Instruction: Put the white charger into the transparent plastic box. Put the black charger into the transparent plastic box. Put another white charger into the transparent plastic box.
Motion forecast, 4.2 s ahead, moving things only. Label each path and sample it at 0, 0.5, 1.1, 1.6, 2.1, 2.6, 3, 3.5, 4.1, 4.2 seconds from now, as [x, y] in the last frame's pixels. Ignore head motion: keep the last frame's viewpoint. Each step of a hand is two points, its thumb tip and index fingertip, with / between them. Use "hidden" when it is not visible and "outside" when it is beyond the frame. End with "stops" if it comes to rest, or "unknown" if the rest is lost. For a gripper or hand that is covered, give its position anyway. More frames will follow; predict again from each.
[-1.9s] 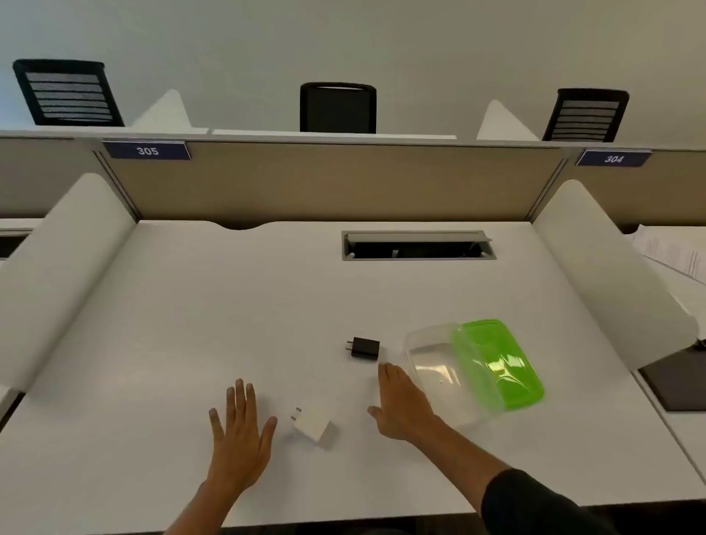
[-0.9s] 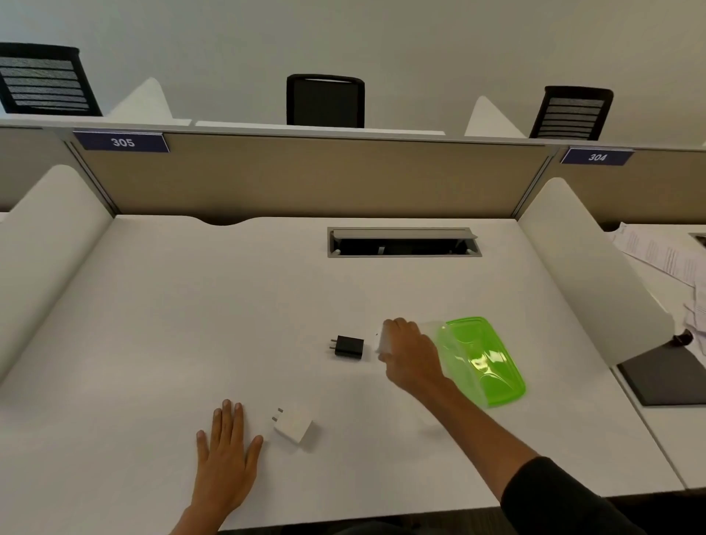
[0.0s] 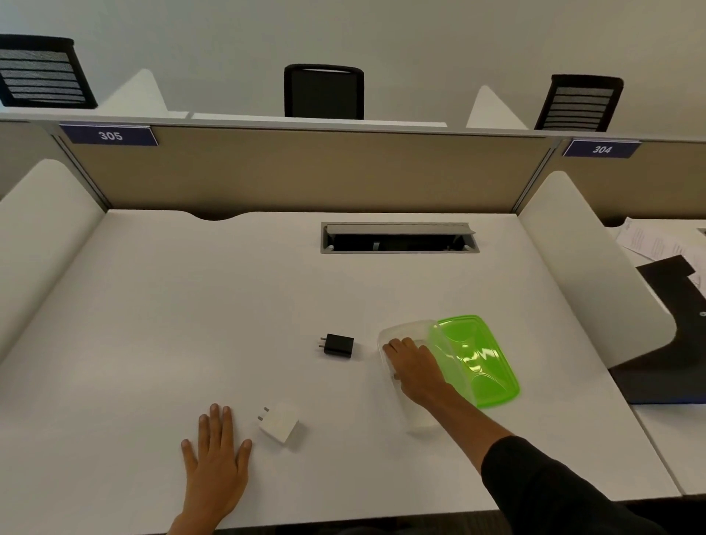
black charger: [339, 345] [339, 345] [331, 344] [344, 322] [415, 359] [416, 379] [410, 377] stops
large white charger: [278, 424] [278, 424] [278, 424] [278, 424] [278, 424] [278, 424] [278, 424] [277, 423] [286, 398] [303, 379]
right hand: [407, 385]/[395, 360] [402, 354]/[391, 342] [341, 359]/[340, 341] [353, 336]/[354, 321] [430, 377]/[427, 359] [441, 398]/[432, 381] [434, 383]/[424, 361] [273, 429]/[294, 392] [279, 411]/[301, 391] [297, 391]/[319, 379]

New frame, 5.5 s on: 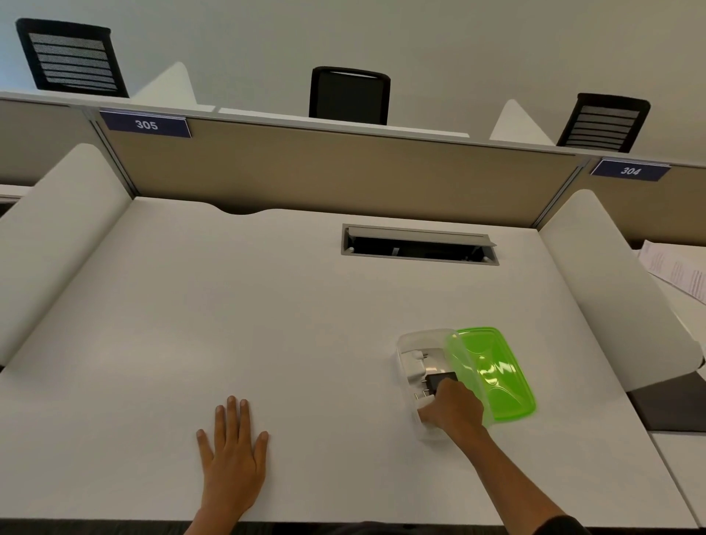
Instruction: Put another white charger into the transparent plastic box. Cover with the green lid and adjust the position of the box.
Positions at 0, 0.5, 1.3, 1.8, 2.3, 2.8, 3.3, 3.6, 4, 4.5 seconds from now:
large white charger: [428, 409] [430, 414] [386, 378] stops
transparent plastic box: [443, 382] [443, 382] [443, 382] [443, 385] [397, 371] [365, 363] stops
green plastic lid: [491, 373] [491, 373] [491, 373] [491, 373] [491, 373] [491, 373] [491, 373] [491, 373] [491, 374] [490, 338]
left hand: [260, 434]/[240, 407] [261, 434]/[239, 406] [389, 359]/[376, 344] [403, 357]/[396, 345] [357, 370]/[342, 355] [324, 384]/[313, 376] [311, 382]/[306, 379] [305, 376]/[302, 370] [306, 375]/[304, 370] [300, 372]/[299, 368]
right hand: [416, 415]/[435, 404] [412, 407]/[439, 396] [477, 402]/[484, 390] [489, 415]/[485, 409] [445, 367]/[438, 363] [409, 334]/[400, 329] [414, 334]/[411, 328] [450, 391]/[451, 367] [483, 433]/[487, 415] [500, 370]/[499, 366]

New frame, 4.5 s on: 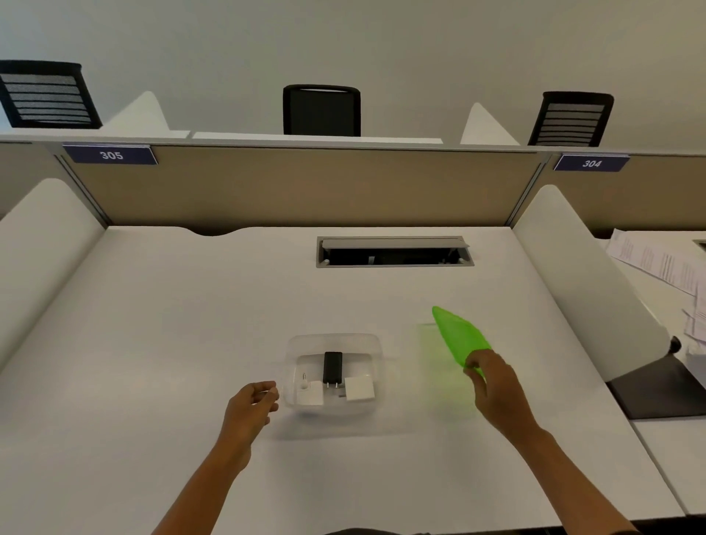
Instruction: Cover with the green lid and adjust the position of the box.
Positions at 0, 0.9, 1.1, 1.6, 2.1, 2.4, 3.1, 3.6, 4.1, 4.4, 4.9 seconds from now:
green plastic lid: [462, 340] [344, 336] [340, 350] [335, 368] stops
left hand: [272, 391]/[272, 386] [292, 363]/[290, 336] [291, 377]/[290, 352] [291, 394]/[283, 375] [292, 383]/[285, 369] [291, 342]/[295, 340] [292, 341]/[290, 342] [298, 391]/[286, 393] stops
right hand: [473, 371]/[470, 367] [402, 315]/[396, 315] [388, 329]/[390, 328] [374, 351]/[381, 344] [372, 349]/[378, 342] [380, 342]/[382, 355] [378, 341]/[378, 360] [372, 391]/[384, 388] [371, 390]/[383, 387] stops

